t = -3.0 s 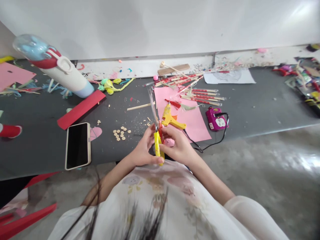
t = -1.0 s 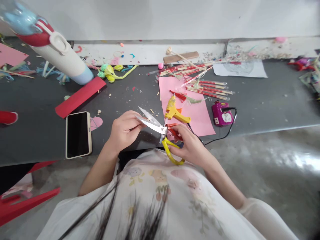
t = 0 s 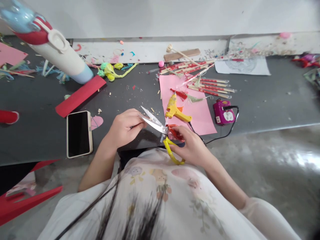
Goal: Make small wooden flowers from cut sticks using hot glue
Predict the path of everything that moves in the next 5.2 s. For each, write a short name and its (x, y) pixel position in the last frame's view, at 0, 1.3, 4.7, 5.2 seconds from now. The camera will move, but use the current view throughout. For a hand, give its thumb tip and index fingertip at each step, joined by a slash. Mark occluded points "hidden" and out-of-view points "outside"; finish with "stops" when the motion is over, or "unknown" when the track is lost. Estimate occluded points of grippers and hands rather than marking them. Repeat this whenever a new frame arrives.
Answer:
scissors with yellow and red handles: (165, 131) (164, 131) hidden (162, 115)
thin wooden stick: hidden (146, 120) (131, 92) hidden
left hand: (146, 122)/(148, 128) (144, 122)/(147, 129) (175, 125)/(177, 122) (141, 107)/(142, 106)

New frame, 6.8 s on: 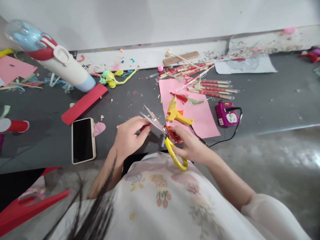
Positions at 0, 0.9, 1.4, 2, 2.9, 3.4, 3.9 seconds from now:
left hand: (149, 125)/(152, 126) (149, 126)/(151, 128) (147, 129)/(150, 134) (149, 129)/(152, 129) (147, 130)/(148, 134) (148, 132)/(148, 139) (150, 129)/(151, 132)
right hand: (167, 147)/(167, 135) (168, 149)/(171, 142) (168, 152)/(168, 141) (168, 150)/(168, 138) (169, 151)/(170, 142) (169, 151)/(170, 144) (169, 149)/(173, 143)

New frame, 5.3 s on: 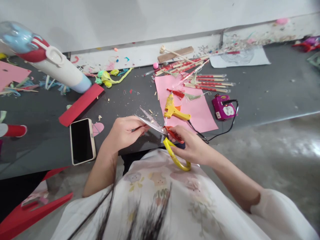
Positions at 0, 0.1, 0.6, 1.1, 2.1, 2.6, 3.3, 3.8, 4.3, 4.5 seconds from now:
left hand: (147, 126)/(146, 133) (146, 126)/(146, 134) (149, 126)/(150, 126) (147, 126)/(148, 132) (146, 126)/(146, 133) (150, 126)/(149, 125) (146, 125)/(148, 132) (147, 126)/(150, 130) (148, 127)/(149, 135) (149, 127)/(150, 132)

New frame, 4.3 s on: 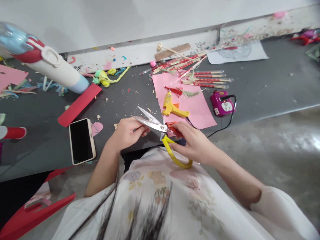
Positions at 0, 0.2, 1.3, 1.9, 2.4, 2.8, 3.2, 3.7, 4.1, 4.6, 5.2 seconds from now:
left hand: (146, 125)/(148, 133) (147, 125)/(149, 130) (146, 124)/(149, 127) (148, 123)/(150, 126) (147, 122)/(149, 123) (149, 123)/(149, 127) (151, 123)/(149, 129) (151, 125)/(152, 128) (150, 126)/(152, 130) stops
right hand: (170, 143)/(172, 135) (170, 142)/(173, 137) (168, 146)/(167, 126) (162, 152)/(165, 123) (162, 151)/(165, 125) (162, 142)/(168, 137) (158, 145)/(167, 137) (157, 144)/(168, 135) (157, 141)/(167, 136) (157, 146)/(166, 131) (158, 141)/(167, 134)

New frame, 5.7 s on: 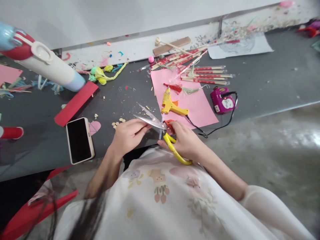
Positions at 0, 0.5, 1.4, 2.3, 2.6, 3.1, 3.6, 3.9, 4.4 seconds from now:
left hand: (149, 126)/(151, 127) (148, 126)/(151, 129) (148, 127)/(148, 132) (148, 126)/(149, 132) (148, 129)/(148, 137) (149, 129)/(149, 138) (148, 127)/(150, 133) (149, 128)/(150, 132) (150, 129)/(151, 135)
right hand: (159, 141)/(165, 129) (159, 145)/(166, 131) (162, 149)/(172, 135) (166, 142)/(172, 135) (163, 150)/(170, 133) (163, 147)/(172, 136) (162, 142)/(174, 135) (162, 144)/(173, 134) (162, 144)/(171, 133)

